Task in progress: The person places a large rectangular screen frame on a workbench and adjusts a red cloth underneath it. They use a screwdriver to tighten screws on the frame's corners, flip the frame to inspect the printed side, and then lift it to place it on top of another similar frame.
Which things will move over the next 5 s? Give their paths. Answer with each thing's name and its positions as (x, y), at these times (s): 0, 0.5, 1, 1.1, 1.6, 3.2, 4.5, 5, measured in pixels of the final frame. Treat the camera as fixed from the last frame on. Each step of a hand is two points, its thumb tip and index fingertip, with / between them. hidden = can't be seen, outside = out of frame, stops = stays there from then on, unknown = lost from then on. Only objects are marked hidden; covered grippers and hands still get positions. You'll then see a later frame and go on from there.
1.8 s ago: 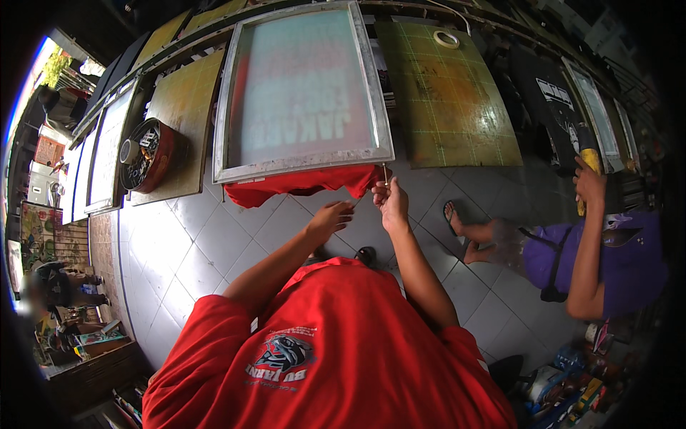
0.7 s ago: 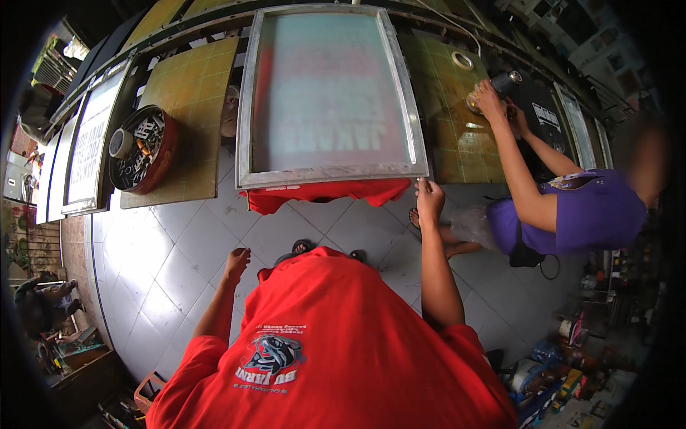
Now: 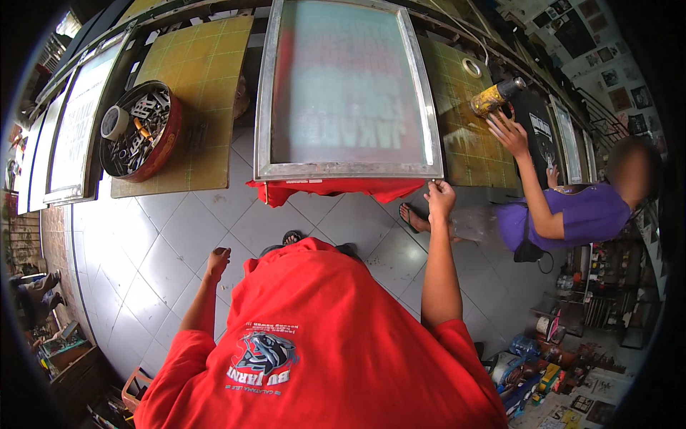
left hand: (229, 249)/(230, 251) (226, 248)/(226, 254) (239, 246)/(238, 248) (239, 247)/(239, 250) (237, 247)/(237, 249) (241, 187)/(232, 196) unknown
right hand: (431, 180)/(430, 181) (435, 181)/(432, 182) (435, 187)/(433, 184) (433, 187)/(431, 185) (431, 186)/(433, 183) (446, 157)/(444, 165) unknown

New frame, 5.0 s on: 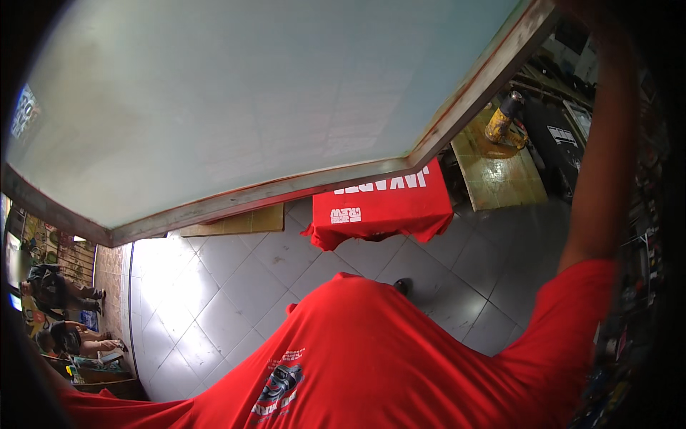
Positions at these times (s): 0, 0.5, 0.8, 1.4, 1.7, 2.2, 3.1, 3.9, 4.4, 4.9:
aluminium screen frame with pale green mesh: hidden (341, 105) (370, 133) (370, 161) (371, 156) (372, 156) (371, 145) (371, 173) (371, 159) (372, 170)

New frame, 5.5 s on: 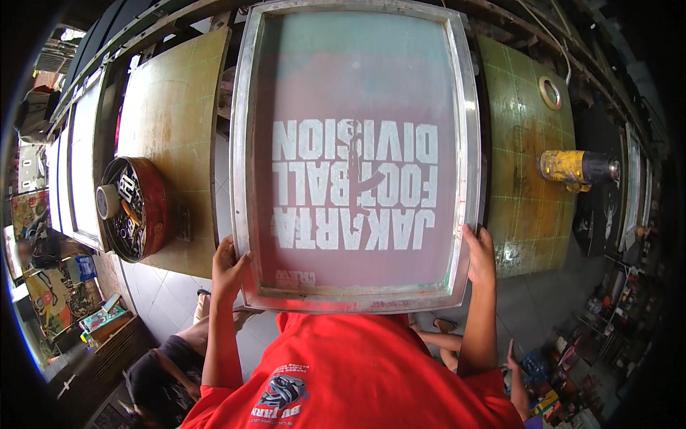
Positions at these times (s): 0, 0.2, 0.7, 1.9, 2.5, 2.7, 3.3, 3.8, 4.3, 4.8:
aluminium screen frame with pale green mesh: (357, 150) (356, 151) (356, 154) (360, 182) stops

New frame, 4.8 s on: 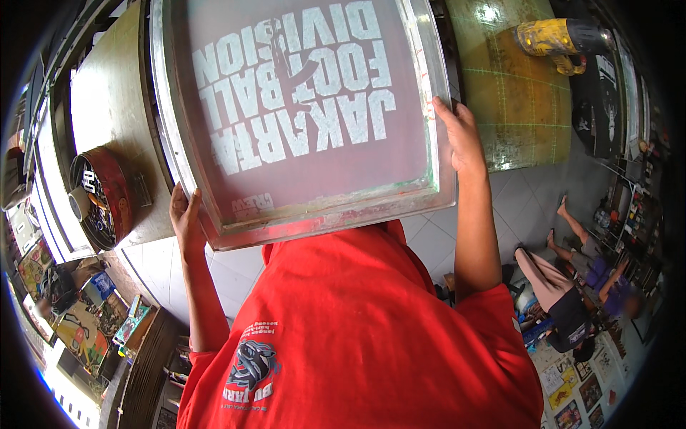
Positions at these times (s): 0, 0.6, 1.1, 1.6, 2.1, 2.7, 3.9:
aluminium screen frame with pale green mesh: (295, 85) (293, 83) (290, 83) (289, 87) (288, 85) (289, 54) (290, 36)
left hand: (195, 189)/(192, 178) (196, 188)/(191, 178) (200, 189)/(196, 177) (201, 189)/(197, 178) (203, 188)/(198, 175) (220, 212)/(212, 195) (309, 36)/outside
right hand: (435, 99)/(432, 101) (437, 100)/(433, 101) (441, 98)/(435, 99) (445, 97)/(439, 99) (448, 98)/(444, 98) (451, 105)/(447, 105) (452, 140)/(453, 127)

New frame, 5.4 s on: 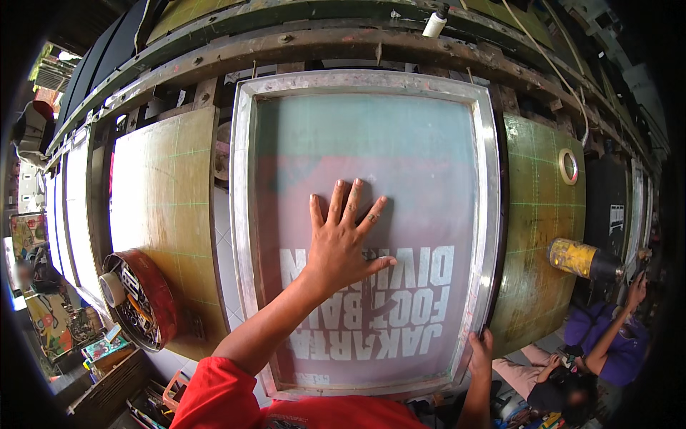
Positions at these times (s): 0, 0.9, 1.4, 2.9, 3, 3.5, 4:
aluminium screen frame with pale green mesh: (366, 227) (362, 260) (330, 271) (52, 297) (50, 287) (57, 231) (65, 218)
right hand: (470, 336)/(473, 323) (476, 332)/(476, 323) (466, 353)/(471, 337) (81, 327)/(83, 316) (77, 319)/(80, 306) (70, 279)/(79, 266) (69, 262)/(80, 254)

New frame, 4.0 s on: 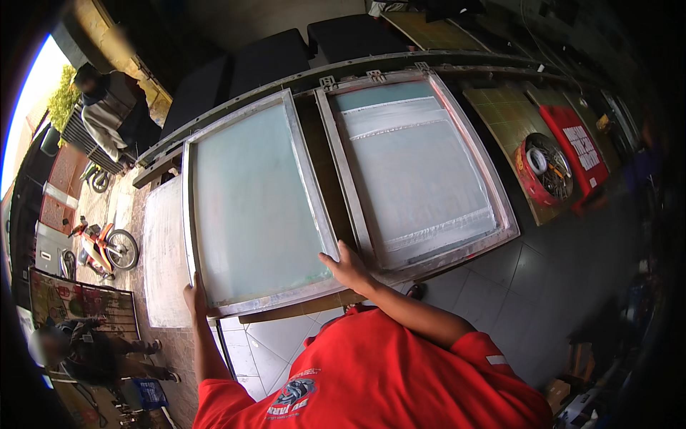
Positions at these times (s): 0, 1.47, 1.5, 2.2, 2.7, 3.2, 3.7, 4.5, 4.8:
taped screen frame with metal brackets: (413, 174) (417, 175) (417, 176) (450, 155) (593, 182) (592, 170) (582, 154) (575, 144) (574, 143)
left hand: (196, 273)/(201, 290) (345, 234)/(345, 248) (343, 232)/(344, 248) (321, 249)/(316, 241) (561, 216)/(559, 229) (581, 194)/(579, 202) (577, 176)/(575, 185) (571, 173)/(568, 182) (573, 172)/(569, 185)
right hand: (320, 255)/(339, 242) (497, 212)/(500, 212) (497, 211)/(500, 212) (553, 207)/(544, 214) (627, 232)/(618, 234) (623, 209)/(616, 215) (611, 174)/(604, 179) (606, 166)/(600, 170) (606, 166)/(601, 172)

